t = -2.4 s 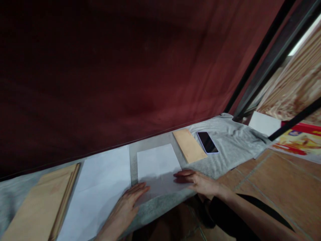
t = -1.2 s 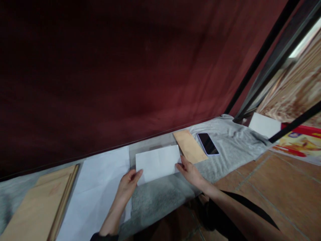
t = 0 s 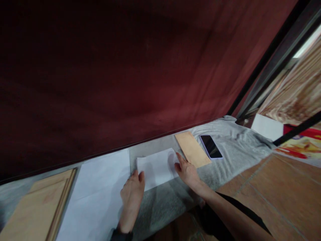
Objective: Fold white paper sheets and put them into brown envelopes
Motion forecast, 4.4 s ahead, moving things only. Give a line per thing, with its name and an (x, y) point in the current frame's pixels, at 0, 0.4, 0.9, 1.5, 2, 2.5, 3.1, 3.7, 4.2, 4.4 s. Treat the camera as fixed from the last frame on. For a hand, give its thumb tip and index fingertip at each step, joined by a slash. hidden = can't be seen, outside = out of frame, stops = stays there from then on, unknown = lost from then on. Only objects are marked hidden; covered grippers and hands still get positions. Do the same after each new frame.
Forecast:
left hand: (141, 174)/(137, 176) (141, 174)/(137, 176) (141, 173)/(137, 176) (141, 172)/(137, 169) (159, 169)/(158, 159) (155, 171)/(155, 159) (150, 169)/(143, 160) (162, 170)/(159, 158) (155, 172)/(151, 161) (153, 173)/(151, 161)
right hand: (177, 165)/(177, 154) (176, 164)/(175, 156) (168, 167)/(166, 158) (163, 173)/(161, 161) (166, 167)/(162, 160) (155, 162)/(152, 157) (163, 162)/(167, 152) (166, 162)/(168, 152) (160, 165)/(160, 154) (154, 171)/(153, 161)

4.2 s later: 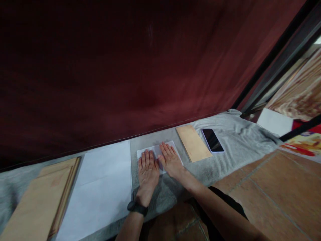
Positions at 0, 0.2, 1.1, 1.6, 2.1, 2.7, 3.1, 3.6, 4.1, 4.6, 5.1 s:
left hand: (155, 163)/(151, 153) (153, 164)/(152, 153) (159, 158)/(154, 149) (153, 156)/(149, 149) (154, 158)/(152, 149) unknown
right hand: (160, 157)/(160, 146) (154, 162)/(153, 152) (166, 157)/(168, 146) (167, 156)/(167, 146) (158, 158)/(156, 150) (164, 156)/(166, 146) (167, 157)/(169, 146) (166, 161)/(165, 150) (166, 166)/(166, 154) (172, 166)/(172, 153) (173, 167)/(174, 153)

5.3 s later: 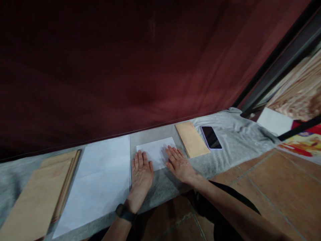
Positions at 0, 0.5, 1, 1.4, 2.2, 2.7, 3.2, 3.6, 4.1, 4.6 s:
folded white paper sheet: (157, 155) (157, 155) (157, 155) (157, 155) (159, 137) (157, 150) (157, 158) stops
left hand: (150, 163)/(145, 153) (158, 154)/(156, 144) (153, 153)/(149, 145) (144, 157)/(138, 150) (140, 148)/(139, 145) (146, 156)/(133, 144) (143, 161)/(139, 145) (144, 162)/(141, 147) (142, 163)/(140, 150) (148, 158)/(145, 149)
right hand: (167, 164)/(166, 151) (163, 153)/(159, 146) (162, 152)/(162, 143) (166, 152)/(167, 142) (170, 146)/(163, 141) (178, 146)/(176, 143) (168, 156)/(163, 147) (161, 161)/(159, 151) stops

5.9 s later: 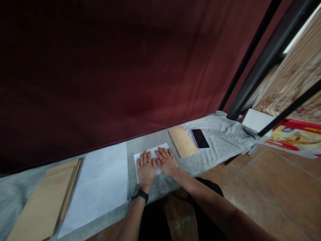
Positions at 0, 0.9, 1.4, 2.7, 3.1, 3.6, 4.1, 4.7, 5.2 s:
left hand: (153, 161)/(149, 153) (152, 161)/(150, 154) (152, 161)/(150, 154) (149, 178)/(143, 166) (150, 181)/(144, 168) (149, 165)/(142, 157) (148, 165)/(141, 158) (153, 161)/(149, 153) (120, 142)/(114, 143)
right hand: (157, 160)/(155, 152) (156, 161)/(155, 152) (156, 161)/(156, 152) (161, 166)/(160, 156) (165, 169)/(165, 157) (165, 167)/(165, 156) (157, 157)/(157, 149) (161, 155)/(163, 146) (162, 155)/(163, 147)

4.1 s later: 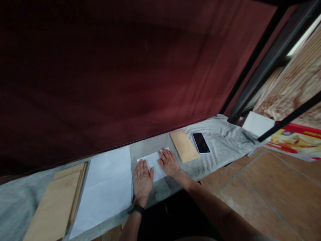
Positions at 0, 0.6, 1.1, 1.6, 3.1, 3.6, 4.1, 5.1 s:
large white paper sheet: (106, 185) (106, 185) (106, 183) (105, 203) (102, 200) (104, 198) stops
left hand: (151, 169)/(144, 161) (156, 165)/(152, 157) (124, 147)/(118, 147) (120, 173)/(112, 168) unknown
right hand: (159, 160)/(159, 152) (164, 159)/(165, 150) (164, 159)/(165, 151) (164, 159)/(165, 150) (111, 211)/(108, 199) unknown

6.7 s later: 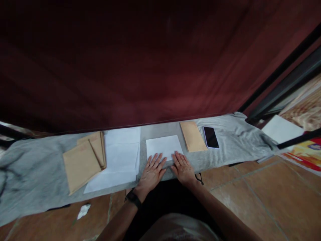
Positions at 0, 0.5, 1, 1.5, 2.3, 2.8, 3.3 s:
right hand: (173, 167)/(173, 155) (174, 166)/(175, 155) (165, 162)/(164, 153) (161, 148)/(161, 140) (166, 169)/(165, 157) stops

